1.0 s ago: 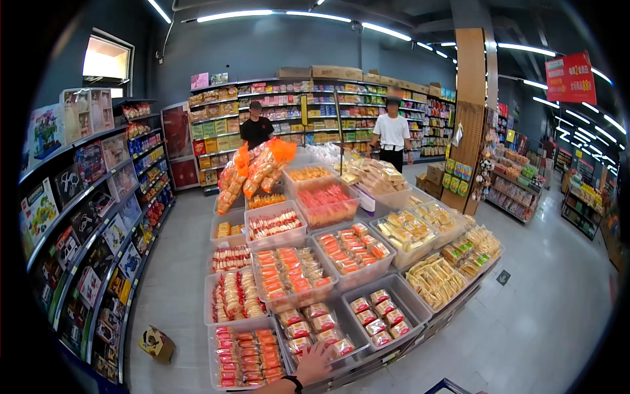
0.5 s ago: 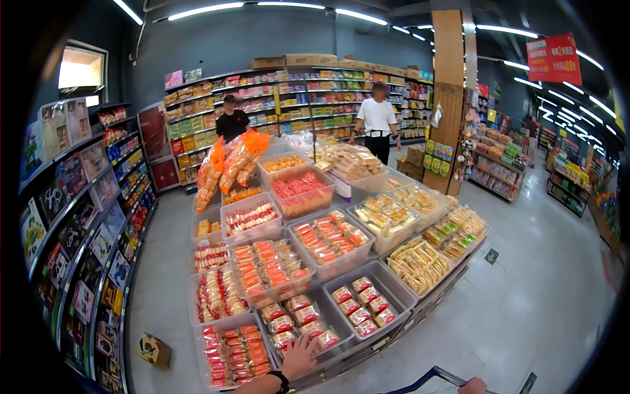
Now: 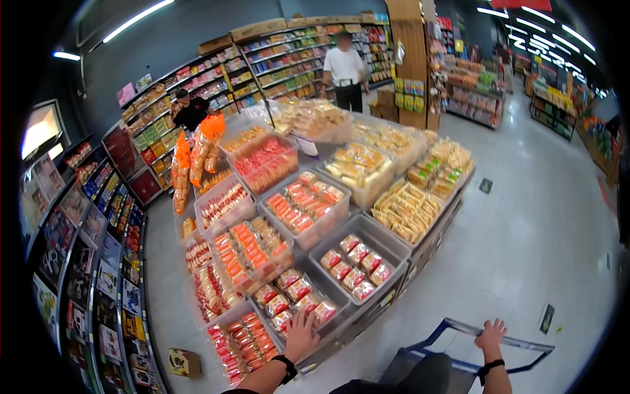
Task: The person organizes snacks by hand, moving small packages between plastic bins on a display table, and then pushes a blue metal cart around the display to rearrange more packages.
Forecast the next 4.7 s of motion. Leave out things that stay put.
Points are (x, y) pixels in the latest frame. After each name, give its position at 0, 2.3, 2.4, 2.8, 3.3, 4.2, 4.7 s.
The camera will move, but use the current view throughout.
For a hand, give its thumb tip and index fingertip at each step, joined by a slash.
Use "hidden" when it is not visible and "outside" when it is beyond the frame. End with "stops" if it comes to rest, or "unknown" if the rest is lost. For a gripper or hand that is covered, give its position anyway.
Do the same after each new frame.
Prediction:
blue metal platform cart: (443, 362) hidden hidden (484, 290) (473, 299) (481, 281) (479, 281)

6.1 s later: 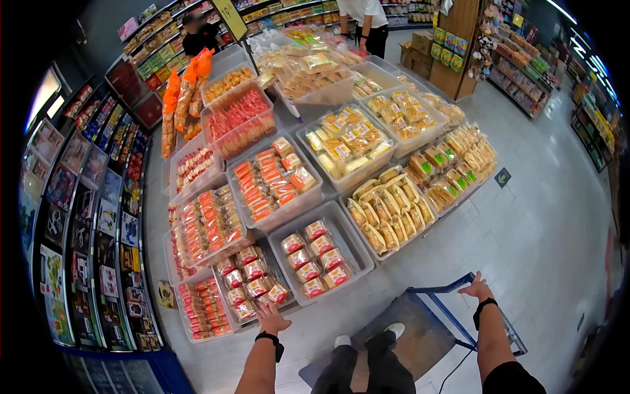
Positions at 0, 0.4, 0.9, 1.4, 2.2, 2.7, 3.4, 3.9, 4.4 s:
blue metal platform cart: (421, 330) (431, 332) hidden hidden (435, 311) (440, 305) (434, 313) (416, 326) (410, 336)

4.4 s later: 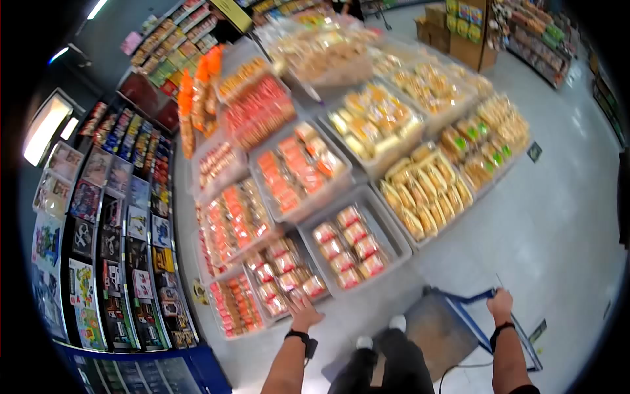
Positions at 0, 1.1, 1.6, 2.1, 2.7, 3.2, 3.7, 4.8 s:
blue metal platform cart: (448, 327) (453, 330) (468, 335) (479, 340) (436, 351) (407, 362) (398, 340) (382, 356)
left hand: (323, 315)/(300, 293) (324, 316)/(300, 295) (323, 316)/(309, 290) (336, 312)/(322, 285) (321, 317)/(298, 291) stops
right hand: (492, 300)/(496, 295) (490, 299)/(494, 296) (487, 298)/(491, 298) (495, 296)/(496, 295) (462, 322)/(465, 319) (427, 348)/(432, 347) (430, 344)/(432, 339) (428, 350)/(430, 343)

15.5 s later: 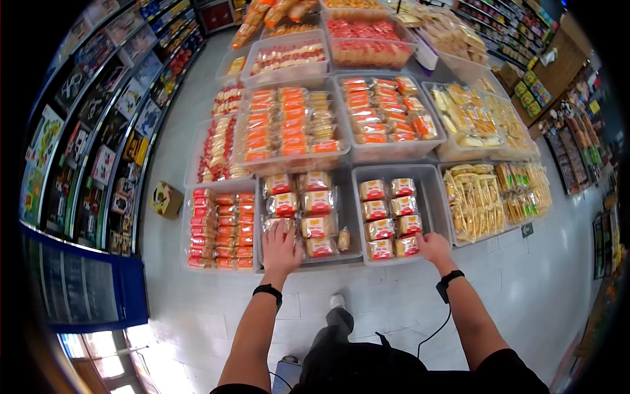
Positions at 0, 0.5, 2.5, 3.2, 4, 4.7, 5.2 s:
left hand: (297, 245)/(293, 228) (298, 246)/(295, 230) (314, 250)/(308, 228) (299, 244)/(290, 223) (298, 245)/(285, 223) (297, 248)/(290, 230) (294, 248)/(290, 234)

